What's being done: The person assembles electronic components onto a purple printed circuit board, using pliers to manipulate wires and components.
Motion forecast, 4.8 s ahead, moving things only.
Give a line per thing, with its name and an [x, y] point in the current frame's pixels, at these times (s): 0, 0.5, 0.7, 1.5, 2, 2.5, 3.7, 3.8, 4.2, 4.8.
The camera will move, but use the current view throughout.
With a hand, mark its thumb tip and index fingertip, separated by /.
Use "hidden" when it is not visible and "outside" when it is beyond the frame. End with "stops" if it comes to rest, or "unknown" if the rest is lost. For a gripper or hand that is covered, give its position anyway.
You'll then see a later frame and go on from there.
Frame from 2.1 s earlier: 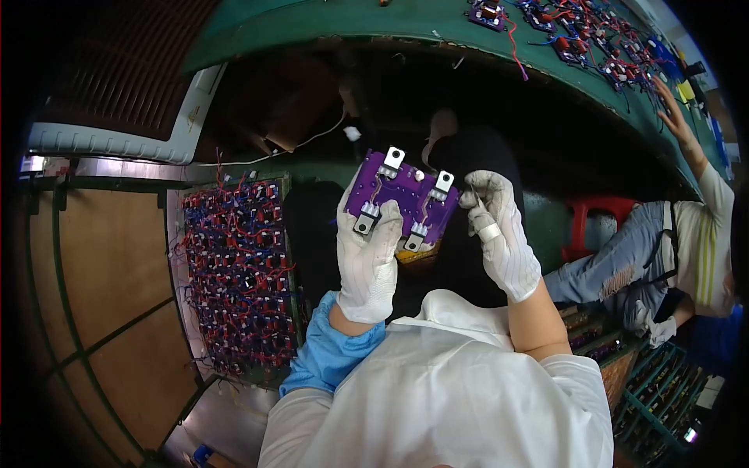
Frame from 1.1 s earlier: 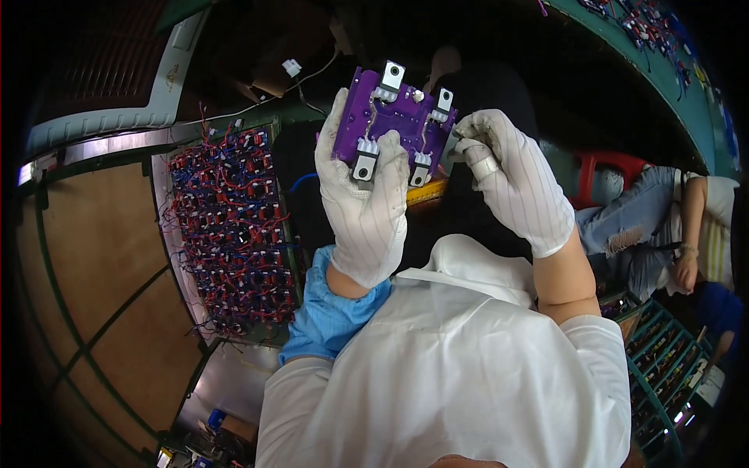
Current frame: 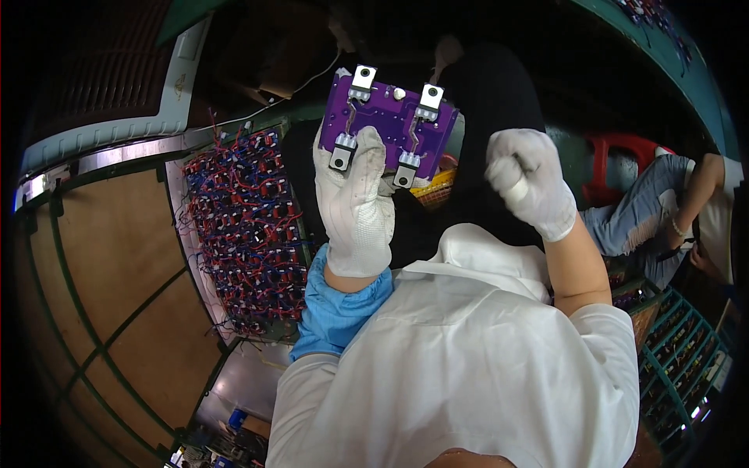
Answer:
purple circuit board with wires: [387, 126] [389, 138] [382, 143] [393, 129] [400, 123] [405, 119] [408, 121] [407, 123] [402, 128] [395, 164]
thin flat metal blade: hidden hidden hidden [472, 156] [489, 99] [492, 96] [491, 99] [492, 102] [490, 102] [485, 132]
left hand: [376, 139]/[357, 107] [368, 173]/[327, 125] [365, 179]/[310, 134] [372, 195]/[354, 123] [402, 191]/[356, 127] [414, 174]/[388, 114] [432, 181]/[396, 128] [428, 179]/[394, 125] [385, 182]/[387, 129] [398, 258]/[342, 153]
right hand: [474, 165]/[499, 171] [469, 134]/[462, 135] [473, 138]/[471, 119] [475, 94]/[442, 86] [467, 97]/[442, 91] [474, 90]/[448, 90] [475, 91]/[452, 103] [476, 93]/[453, 105] [478, 98]/[450, 103] [454, 125]/[443, 133]

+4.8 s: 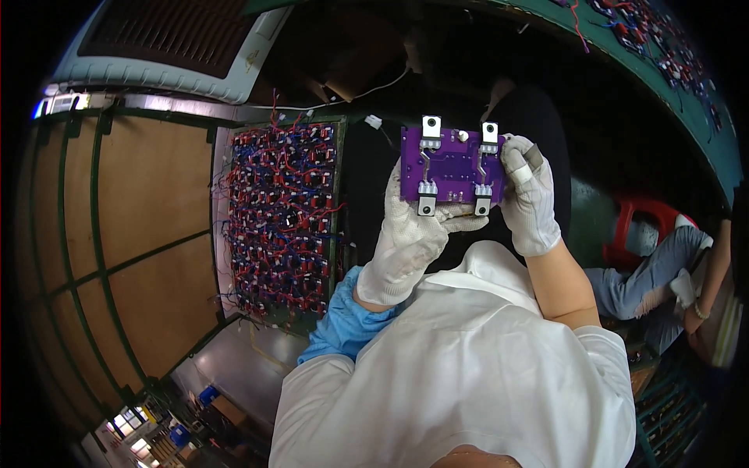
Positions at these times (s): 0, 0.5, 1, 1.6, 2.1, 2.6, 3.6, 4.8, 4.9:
purple circuit board with wires: [453, 167] [389, 195] [351, 227] [321, 252] [319, 291] [291, 306] [334, 299] [281, 317] [285, 320]
thin flat metal blade: [530, 159] [461, 157] hidden hidden hidden [308, 242] hidden hidden hidden
left hand: [442, 242]/[411, 147] [367, 246]/[345, 188] [354, 243]/[353, 223] [299, 253]/[312, 213] [298, 294]/[309, 234] [255, 322]/[287, 243] [321, 298]/[338, 297] [281, 316]/[282, 319] [284, 318]/[284, 322]
right hand: [506, 147]/[495, 154] [434, 155]/[427, 161] [408, 206]/[405, 198] [374, 206]/[371, 203] [382, 180]/[380, 172] [318, 245]/[308, 227] [327, 250]/[340, 210] [399, 175]/[420, 172] [399, 174]/[420, 172]

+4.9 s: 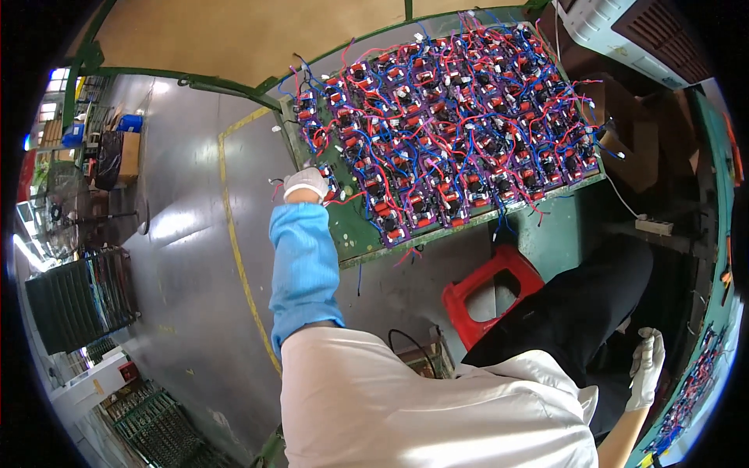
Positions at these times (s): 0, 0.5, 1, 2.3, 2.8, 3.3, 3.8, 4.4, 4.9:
purple circuit board with wires: [326, 184] [330, 164] [321, 158] [321, 148] [332, 158] stops
left hand: [327, 181]/[317, 181] [341, 164]/[333, 167] [330, 162]/[325, 166] [319, 159]/[311, 153] [626, 251]/[635, 230] [647, 372]/[654, 365] [624, 313]/[634, 308] [532, 249]/[532, 239] [648, 303]/[662, 275]
right hand: [652, 334]/[643, 335] [649, 330]/[641, 332] [642, 337]/[635, 338] [659, 294]/[659, 291] [668, 319]/[669, 312] [693, 386]/[697, 372] [683, 371]/[683, 368] [708, 319]/[706, 326] [704, 350]/[708, 345]

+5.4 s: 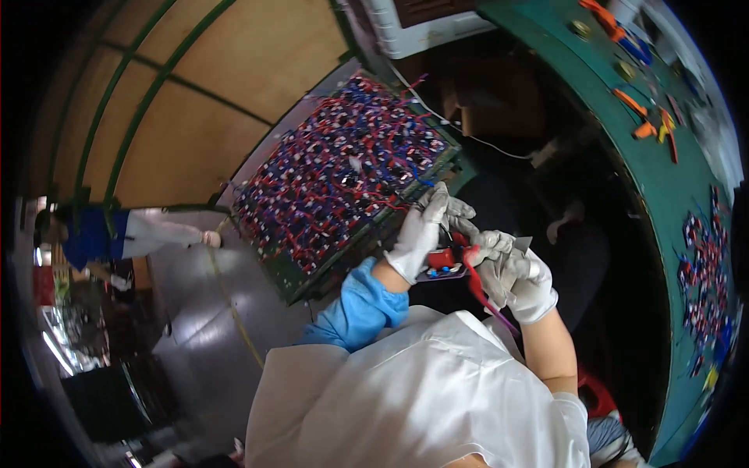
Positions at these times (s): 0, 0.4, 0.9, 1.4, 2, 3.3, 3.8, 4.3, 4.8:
purple circuit board with wires: [445, 260] [429, 285] [438, 291] [474, 303] [460, 283] [502, 261] [476, 259] [493, 274] [493, 262]
thin flat metal blade: [518, 248] hidden hidden hidden [483, 244] [542, 229] [537, 250] [531, 271] [530, 258]
left hand: [440, 191]/[458, 213] [442, 221]/[454, 225] [438, 220]/[449, 222] [452, 209]/[456, 237] [465, 248]/[462, 241] [486, 304]/[487, 221] [463, 274]/[484, 252] [477, 305]/[493, 270] [490, 292]/[497, 259]
right hand: [503, 264]/[471, 243] [456, 234]/[452, 231] [463, 229]/[458, 230] [492, 239]/[482, 244] [468, 247]/[461, 246] [539, 238]/[510, 208] [503, 252]/[497, 240] [510, 260]/[500, 259] [511, 249]/[500, 246]

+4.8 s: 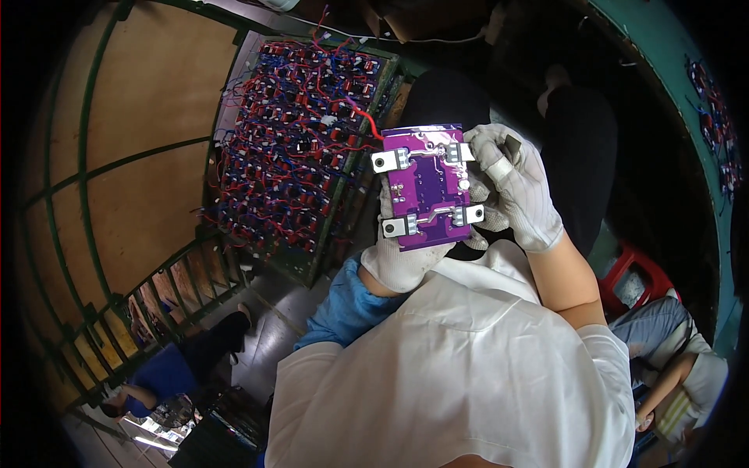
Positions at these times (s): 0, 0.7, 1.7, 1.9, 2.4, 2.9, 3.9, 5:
purple circuit board with wires: [426, 187] [424, 172] [371, 157] [368, 160] [362, 160] [361, 164] [370, 168] [347, 168]
thin flat metal blade: [509, 149] hidden [478, 210] [471, 222] [468, 224] stops
left hand: [469, 213]/[466, 165] [459, 211]/[465, 169] [333, 161]/[400, 122] [313, 169]/[403, 131] [314, 166]/[395, 143] [389, 184]/[400, 151] [348, 170]/[407, 154] [314, 169]/[377, 147]
right hand: [476, 146]/[463, 146] [456, 149]/[449, 117] [492, 156]/[450, 157] [485, 177]/[443, 177] [470, 172]/[439, 186] [467, 175]/[439, 188] [461, 180]/[439, 190] [460, 181]/[438, 194]

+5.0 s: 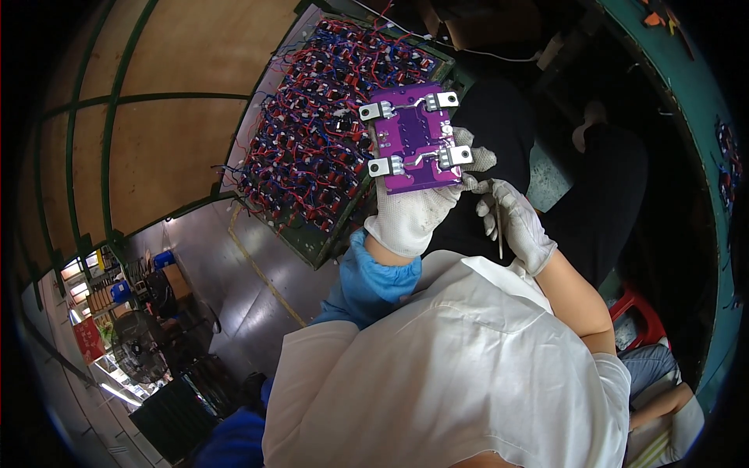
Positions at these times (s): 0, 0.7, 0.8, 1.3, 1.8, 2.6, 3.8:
purple circuit board with wires: [415, 138] [291, 188] [275, 229] [302, 254] [292, 224] hidden hidden
thin flat metal blade: [500, 229] [506, 223] [501, 222] [498, 223] [470, 224] hidden hidden
left hand: [382, 132]/[449, 125] [268, 196]/[292, 171] [259, 224]/[272, 211] [300, 245]/[301, 260] [294, 223]/[292, 235] [327, 225]/[327, 224] [450, 128]/[458, 122]
right hand: [504, 182]/[478, 192] [508, 182]/[485, 190] [501, 183]/[480, 192] [493, 183]/[479, 191] [464, 187]/[460, 198] [447, 202]/[453, 193] [677, 198]/[685, 199]

